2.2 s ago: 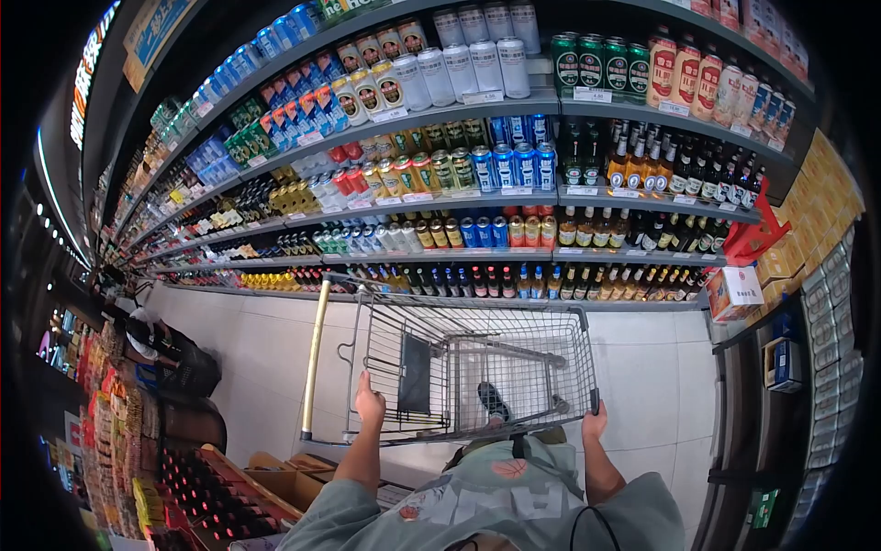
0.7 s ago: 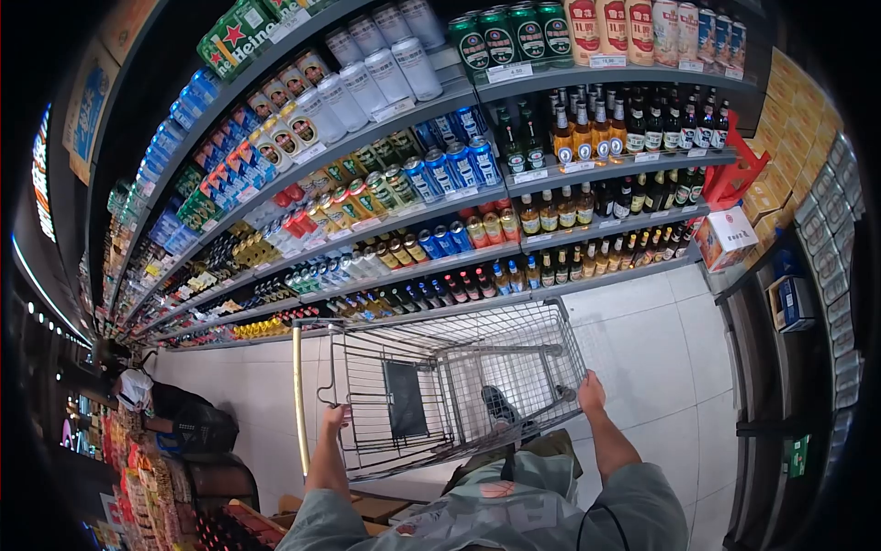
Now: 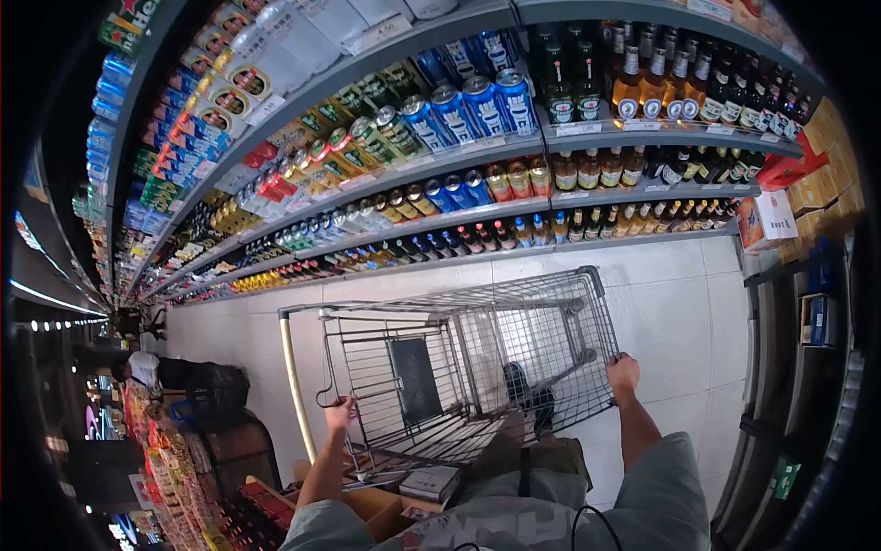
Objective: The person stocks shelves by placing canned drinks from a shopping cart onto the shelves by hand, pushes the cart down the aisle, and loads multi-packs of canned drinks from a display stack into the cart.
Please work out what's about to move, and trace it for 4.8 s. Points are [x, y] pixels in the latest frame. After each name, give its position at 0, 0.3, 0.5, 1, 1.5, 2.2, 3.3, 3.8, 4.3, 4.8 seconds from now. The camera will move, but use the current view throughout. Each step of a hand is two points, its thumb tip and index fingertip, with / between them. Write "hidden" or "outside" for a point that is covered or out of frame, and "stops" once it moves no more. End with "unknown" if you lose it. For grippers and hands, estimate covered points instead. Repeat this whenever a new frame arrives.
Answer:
wire shopping cart: [465, 369] [461, 358] [453, 352] [474, 334] [542, 316] [637, 316] [738, 272] [763, 254] stops
left hand: [353, 396]/[350, 399] [354, 394]/[351, 399] [355, 391]/[355, 396] [375, 381]/[374, 387] [435, 368]/[433, 374] [531, 354]/[526, 361] [669, 298]/[665, 306] [706, 264]/[702, 272] [710, 254]/[706, 262] [710, 252]/[705, 261]
right hand: [613, 357]/[617, 363] [613, 351]/[616, 356] [614, 343]/[616, 347] [639, 319]/[639, 324] [686, 304]/[684, 307] [736, 315]/[736, 320] [787, 282]/[786, 286] [802, 272]/[801, 277] stops

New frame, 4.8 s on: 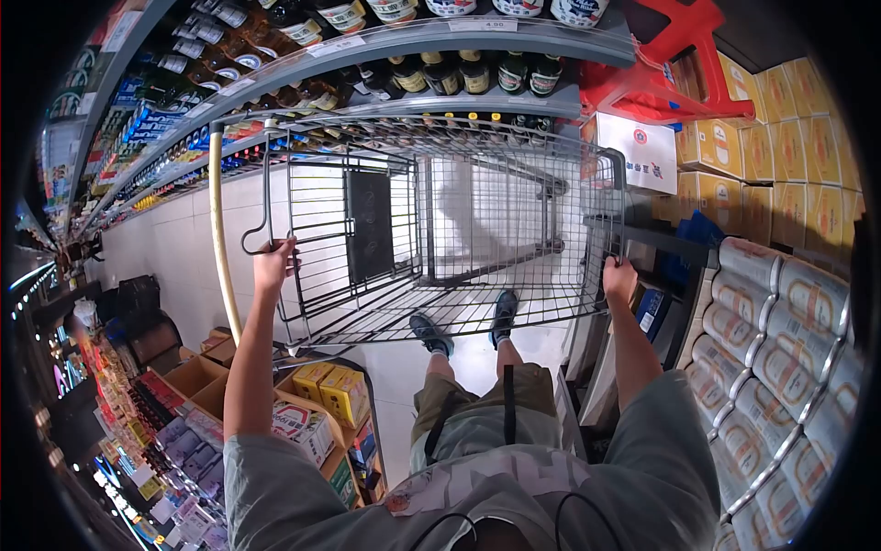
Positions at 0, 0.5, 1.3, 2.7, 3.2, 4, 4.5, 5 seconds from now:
left hand: [294, 238]/[292, 245] [292, 240]/[292, 246] [298, 228]/[277, 222] outside outside outside outside outside
right hand: [613, 257]/[615, 261] [611, 259]/[617, 262] [542, 512]/[535, 505] outside outside outside outside outside

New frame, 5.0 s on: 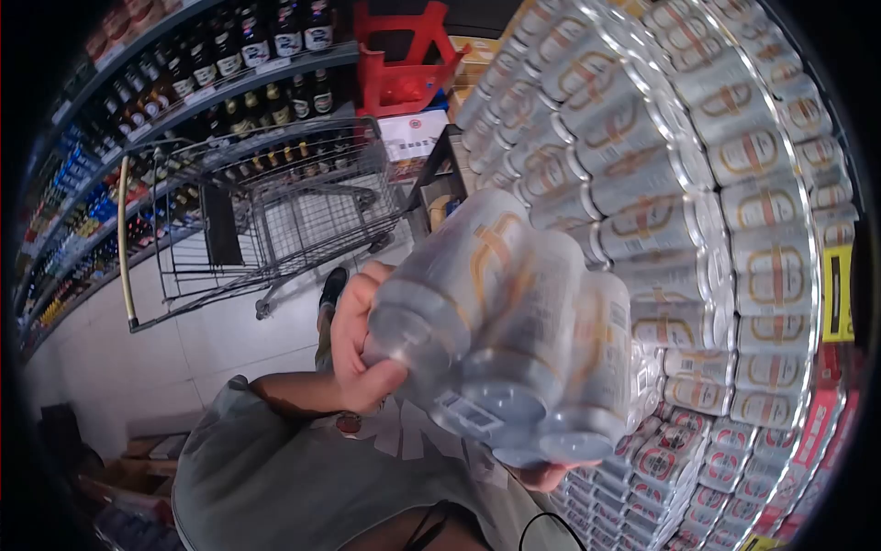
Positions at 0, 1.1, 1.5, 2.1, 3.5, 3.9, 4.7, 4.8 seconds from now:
six-pack of silver beer cans: [502, 337] [268, 190] [264, 191] stops
six-pack of silver beer cans: [654, 227] [654, 227] [654, 227] [654, 227] [676, 264] [669, 265] [409, 220] [364, 218]
left hand: [396, 373]/[391, 317] [249, 191]/[243, 195] [249, 195]/[237, 206] [396, 229]/[400, 206] [698, 267]/[719, 265] [686, 234]/[696, 209] [357, 189]/[330, 198] [311, 195]/[290, 206]
right hand: [552, 452]/[567, 423] [282, 182]/[288, 179] [284, 177]/[289, 175] [496, 281]/[484, 311] [712, 317]/[712, 328] [688, 336]/[705, 351] [452, 243]/[468, 245] [400, 219]/[413, 222]

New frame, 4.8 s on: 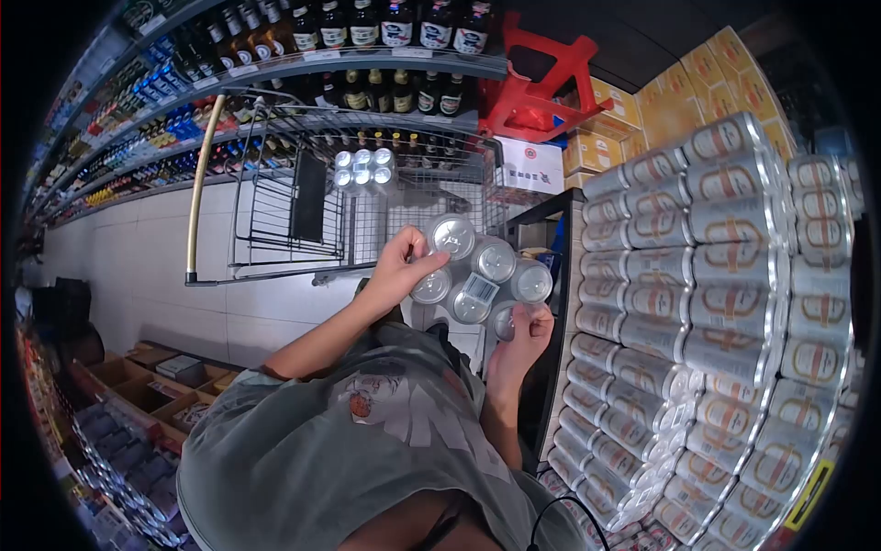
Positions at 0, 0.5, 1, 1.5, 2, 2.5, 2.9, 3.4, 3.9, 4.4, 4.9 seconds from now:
six-pack of silver beer cans: [479, 278] [350, 207] [364, 212] stops
six-pack of silver beer cans: [730, 275] [730, 275] [730, 275] [730, 275] [730, 275] [730, 275] [730, 275] [730, 275] [739, 289] stops
left hand: [443, 254]/[417, 256] [313, 197]/[310, 202] [336, 212]/[339, 214] [336, 209]/[330, 212] [392, 257]/[382, 265] [471, 281]/[480, 256] [781, 327]/[797, 313] [783, 293]/[785, 301] stops
right hand: [520, 306]/[531, 314] [375, 213]/[389, 210] [384, 211]/[391, 213] [378, 220]/[393, 209] [471, 264]/[464, 291] [528, 413]/[517, 423] [534, 412]/[522, 419] [605, 427]/[600, 421] [780, 370]/[781, 368] [774, 363]/[784, 362] [774, 365]/[785, 363]

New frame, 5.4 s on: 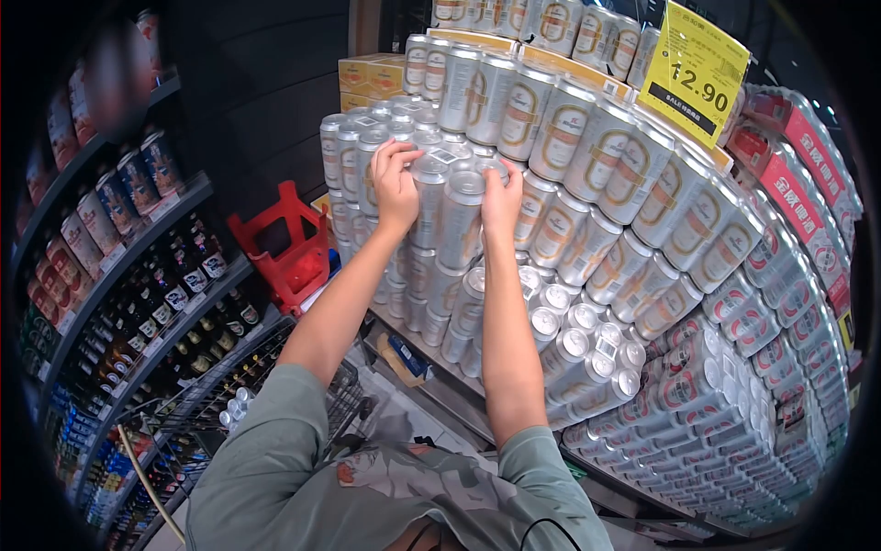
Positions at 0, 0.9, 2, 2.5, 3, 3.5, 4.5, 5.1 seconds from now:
six-pack of silver beer cans: [443, 190] [384, 226] [269, 376] [274, 388] [272, 391] [271, 388] [270, 382] [266, 381]
left hand: [407, 169]/[420, 157] [327, 220]/[368, 210] [246, 364]/[250, 374] [262, 383]/[248, 378] [253, 390]/[238, 383] [255, 389]/[245, 379] [265, 406]/[254, 391] [300, 389]/[283, 373]
right hand: [487, 172]/[501, 163] [399, 242]/[413, 196] [258, 362]/[263, 355] [271, 375]/[279, 371] [272, 378]/[278, 372] [272, 377]/[279, 369] [273, 376]/[280, 366] [327, 357]/[336, 374]

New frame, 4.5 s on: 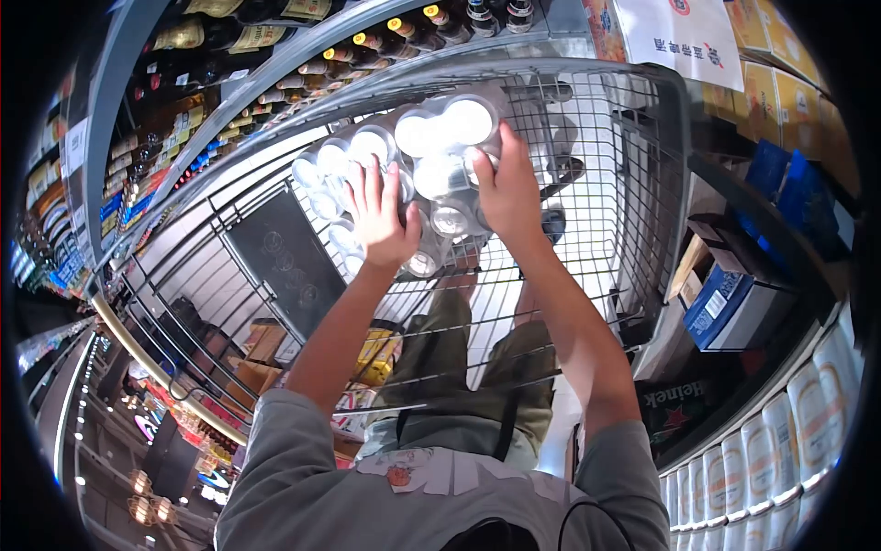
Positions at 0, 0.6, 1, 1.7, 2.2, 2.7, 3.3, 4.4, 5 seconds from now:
wire shopping cart: [385, 241] [385, 241] [385, 241] [385, 241] [385, 241] [385, 241] [385, 241] [380, 264] outside
six-pack of silver beer cans: hidden hidden hidden hidden hidden [583, 314] [564, 169] [536, 115] [536, 115]
left hand: [410, 206]/[392, 165] [540, 340]/[528, 298] unknown
right hand: [471, 155]/[503, 124] [653, 439]/[627, 450] [684, 550]/outside unknown

